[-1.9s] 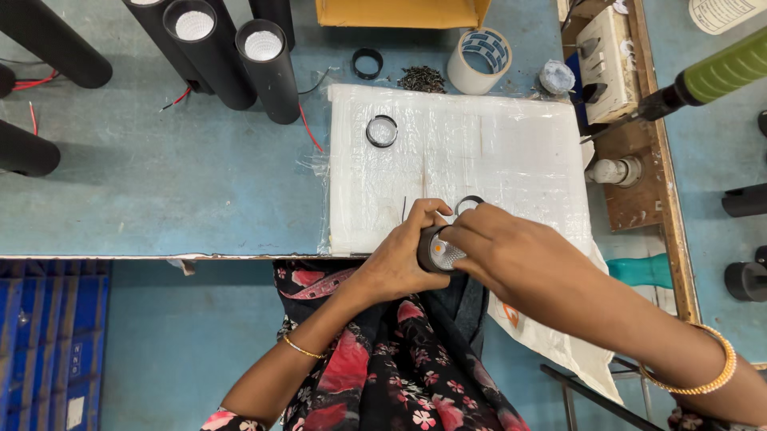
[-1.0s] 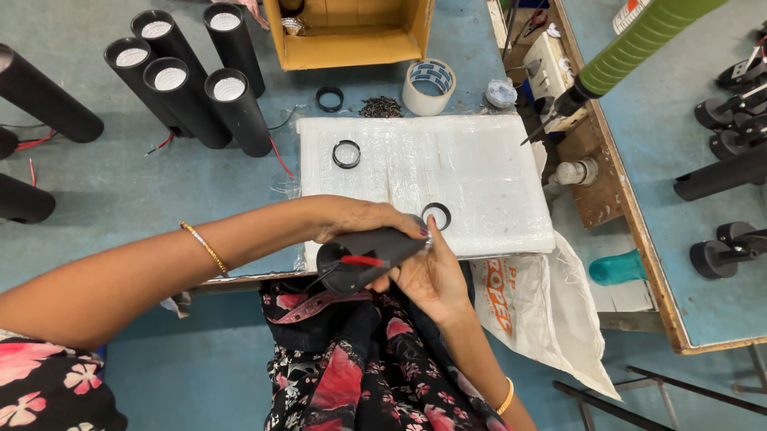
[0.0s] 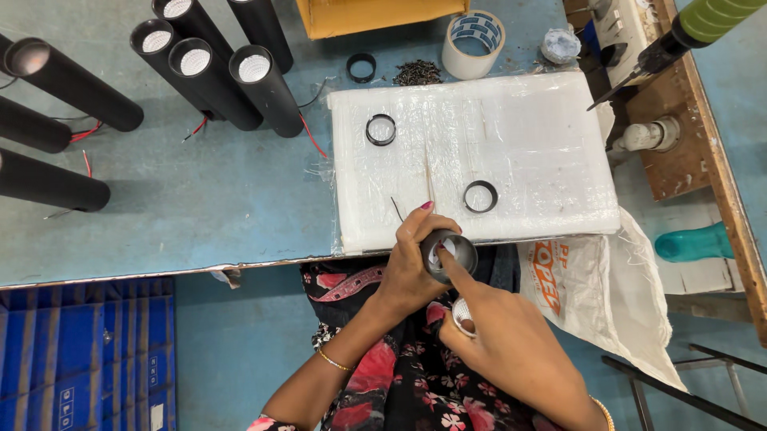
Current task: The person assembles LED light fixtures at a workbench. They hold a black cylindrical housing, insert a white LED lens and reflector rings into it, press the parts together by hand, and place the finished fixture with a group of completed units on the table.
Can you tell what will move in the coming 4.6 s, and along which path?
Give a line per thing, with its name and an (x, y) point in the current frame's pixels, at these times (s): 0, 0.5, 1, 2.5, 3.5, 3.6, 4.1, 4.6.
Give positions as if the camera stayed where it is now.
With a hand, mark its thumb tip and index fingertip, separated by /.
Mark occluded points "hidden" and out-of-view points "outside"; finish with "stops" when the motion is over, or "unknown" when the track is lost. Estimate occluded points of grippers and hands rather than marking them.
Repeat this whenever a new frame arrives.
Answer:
black cylindrical lamp housing: (446, 255) (445, 252) (454, 250) (456, 244) (455, 243) (455, 243) stops
silver faceted reflector cup: (463, 316) (506, 301) (557, 247) (456, 248) (459, 245) (458, 245) (461, 241) (463, 239)
left hand: (469, 265)/(425, 207) (471, 268)/(424, 207) (476, 265)/(435, 203) (481, 266)/(447, 195) (484, 269)/(451, 193) (486, 267)/(449, 193) (484, 268)/(453, 190) (485, 263)/(454, 186)
right hand: (443, 322)/(442, 244) (471, 301)/(464, 268) (539, 266)/(559, 228) (475, 266)/(460, 230) (476, 269)/(461, 229) (472, 269)/(461, 231) (478, 266)/(460, 225) (491, 261)/(463, 224)

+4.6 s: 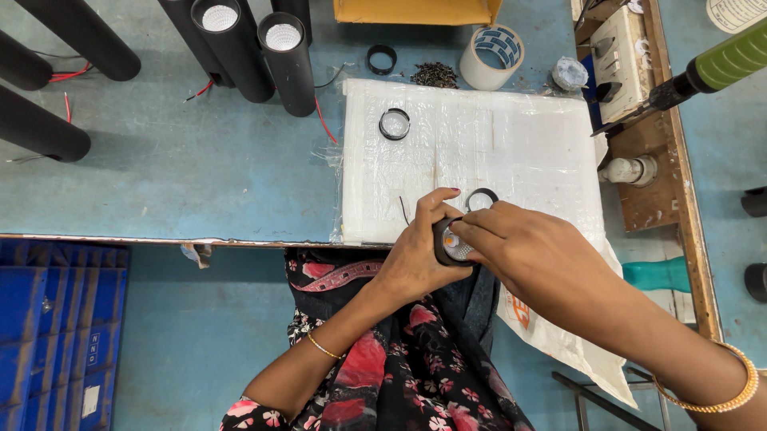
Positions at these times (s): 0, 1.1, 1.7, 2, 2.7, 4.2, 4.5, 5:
right hand: (482, 267)/(460, 228) (496, 250)/(462, 217) (487, 260)/(470, 231) (480, 261)/(458, 222) (495, 267)/(464, 244) (485, 274)/(459, 231) (474, 266)/(460, 226) (481, 275)/(460, 222)

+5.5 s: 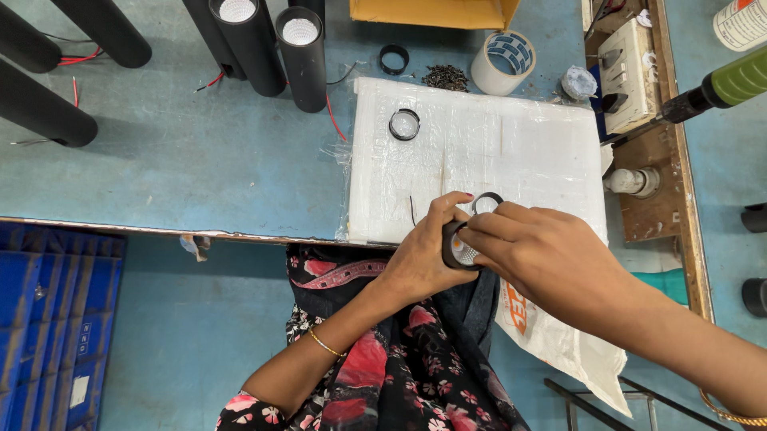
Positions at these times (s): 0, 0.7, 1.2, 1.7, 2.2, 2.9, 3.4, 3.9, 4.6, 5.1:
black cylindrical lamp housing: (455, 244) (460, 245) (460, 236) (454, 240) (460, 228) (468, 229) (464, 230) (465, 233) (465, 238) (467, 243)
silver faceted reflector cup: (465, 248) (469, 244) (464, 236) (457, 241) (464, 229) (474, 228) (483, 229) (483, 230) (488, 236) (490, 241)
black retaining ring: (488, 206) (488, 206) (488, 206) (488, 206) (506, 199) (506, 229) (480, 227) (481, 226) (483, 230) (485, 232)
left hand: (479, 274)/(467, 196) (484, 275)/(469, 196) (472, 264)/(458, 192) (466, 265)/(450, 195) (474, 254)/(450, 188) (485, 254)/(461, 188) (494, 258)/(465, 189) (493, 261)/(467, 191) (493, 265)/(470, 196) (496, 270)/(472, 200)
right hand: (485, 272)/(465, 237) (494, 263)/(473, 237) (509, 221)/(496, 204) (494, 204)/(476, 185) (500, 216)/(489, 183) (507, 263)/(495, 203) (474, 256)/(486, 198) (475, 257)/(491, 206) (478, 262)/(484, 211) (476, 267)/(494, 221)

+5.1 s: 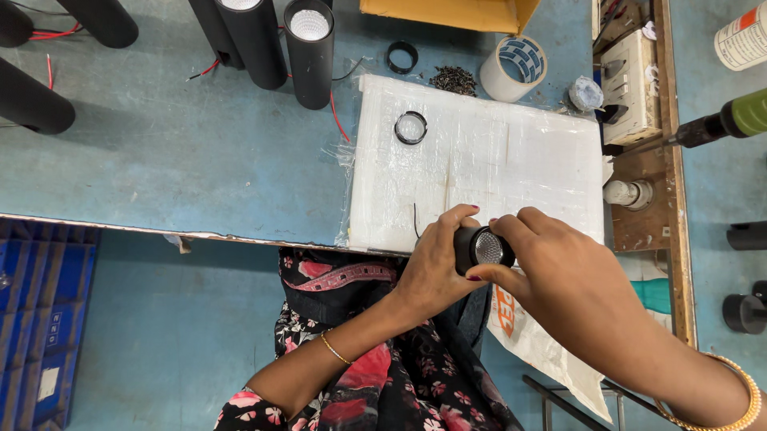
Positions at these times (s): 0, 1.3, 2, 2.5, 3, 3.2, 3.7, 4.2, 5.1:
black cylindrical lamp housing: (464, 249) (492, 247) (495, 251) (495, 252) (492, 257) (490, 253) (478, 238) (477, 243) (473, 245)
silver faceted reflector cup: (488, 248) (528, 248) (532, 252) (529, 253) (522, 260) (518, 254) (503, 235) (486, 241) (477, 246)
black retaining ring: (493, 248) (521, 249) (526, 252) (523, 252) (522, 257) (517, 253) (506, 236) (492, 248) (483, 249)
left hand: (491, 277)/(472, 207) (528, 280)/(508, 209) (535, 285)/(511, 211) (534, 286)/(511, 212) (533, 287)/(509, 217) (530, 281)/(505, 212) (498, 266)/(478, 204) (488, 267)/(462, 236) (485, 258)/(501, 229)
right hand: (477, 278)/(496, 231) (521, 281)/(526, 222) (527, 285)/(533, 227) (526, 289)/(529, 230) (522, 295)/(529, 241) (514, 290)/(518, 235) (510, 262)/(519, 190) (499, 278)/(493, 200) (496, 253)/(503, 225)

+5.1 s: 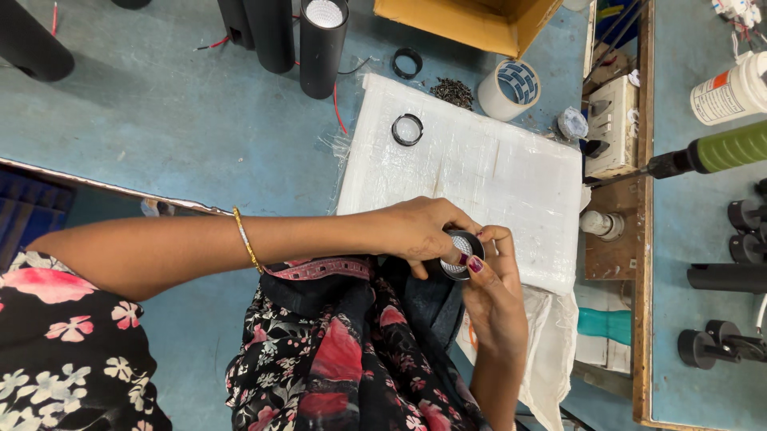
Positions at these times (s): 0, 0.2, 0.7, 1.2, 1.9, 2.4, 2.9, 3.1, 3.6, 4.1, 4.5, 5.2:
black cylindrical lamp housing: (453, 253) (454, 256) (453, 260) (454, 258) (464, 275) (443, 271) (438, 277) (417, 268) (361, 207) (352, 194) (359, 194) (346, 179)
silver faceted reflector cup: (457, 254) (457, 259) (461, 261) (461, 258) (473, 276) (470, 287) (466, 298) (416, 268) (349, 206) (341, 192) (349, 194) (351, 180)
black retaining ring: (463, 255) (463, 261) (464, 261) (466, 258) (477, 275) (489, 309) (472, 299) (433, 263) (388, 214) (376, 200) (381, 200) (396, 191)
left hand: (463, 265)/(481, 241) (460, 268)/(470, 240) (464, 260)/(472, 245) (468, 257)/(471, 239) (461, 274)/(481, 259) (473, 327)/(469, 302) (455, 308)/(465, 288) (415, 273)/(434, 240) (360, 202)/(361, 191) (346, 186)/(355, 178) (354, 170)/(362, 179) (341, 204)/(364, 163)
right hand: (474, 262)/(484, 236) (487, 249)/(482, 244) (488, 249)/(487, 242) (480, 266)/(485, 238) (488, 295)/(494, 253) (495, 341)/(498, 291) (485, 333)/(486, 295) (440, 289)/(439, 251) (407, 209)/(396, 197) (394, 195)/(385, 189) (397, 193)/(388, 187) (381, 211)/(402, 164)

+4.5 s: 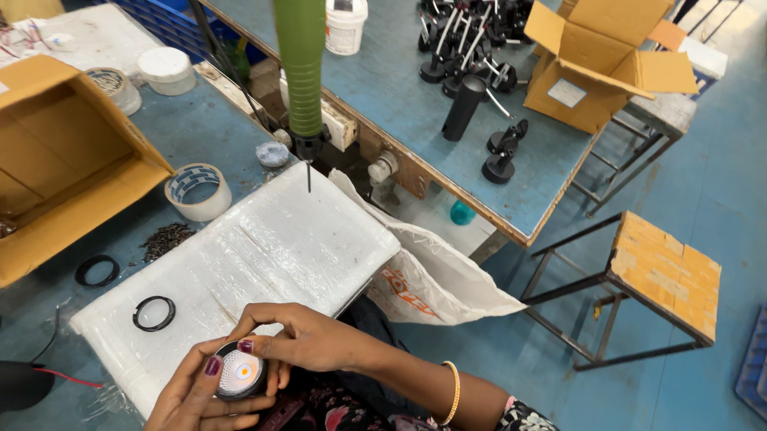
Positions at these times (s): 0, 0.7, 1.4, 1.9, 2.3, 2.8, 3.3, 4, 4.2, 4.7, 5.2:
black cylindrical lamp housing: (236, 371) (222, 366) (266, 357) (291, 331) (303, 304) (319, 329) (343, 352) (357, 362) (363, 366) (367, 360) (352, 337)
silver faceted reflector cup: (238, 371) (227, 361) (264, 346) (288, 315) (304, 280) (325, 315) (354, 342) (370, 358) (378, 361) (382, 353) (368, 320)
black retaining ring: (238, 370) (227, 363) (291, 264) (305, 272) (319, 255) (318, 267) (295, 285) stops
left hand: (215, 356)/(236, 345) (242, 386)/(221, 336) (294, 364)/(269, 344) (315, 352)/(284, 310) (329, 329)/(298, 297) (337, 360)/(315, 316) (350, 381)/(334, 332) (358, 399)/(340, 340) (363, 402)/(345, 344) (368, 397)/(347, 338) (364, 371)/(342, 319)
right hand: (245, 346)/(236, 350) (236, 392)/(210, 337) (287, 278)/(289, 244) (307, 281)/(310, 251) (332, 264)/(320, 233) (328, 271)/(327, 241) (362, 279)/(352, 267) (386, 416)/(364, 380) (397, 393)/(387, 368) (381, 338)/(365, 319) (361, 325)/(352, 311)

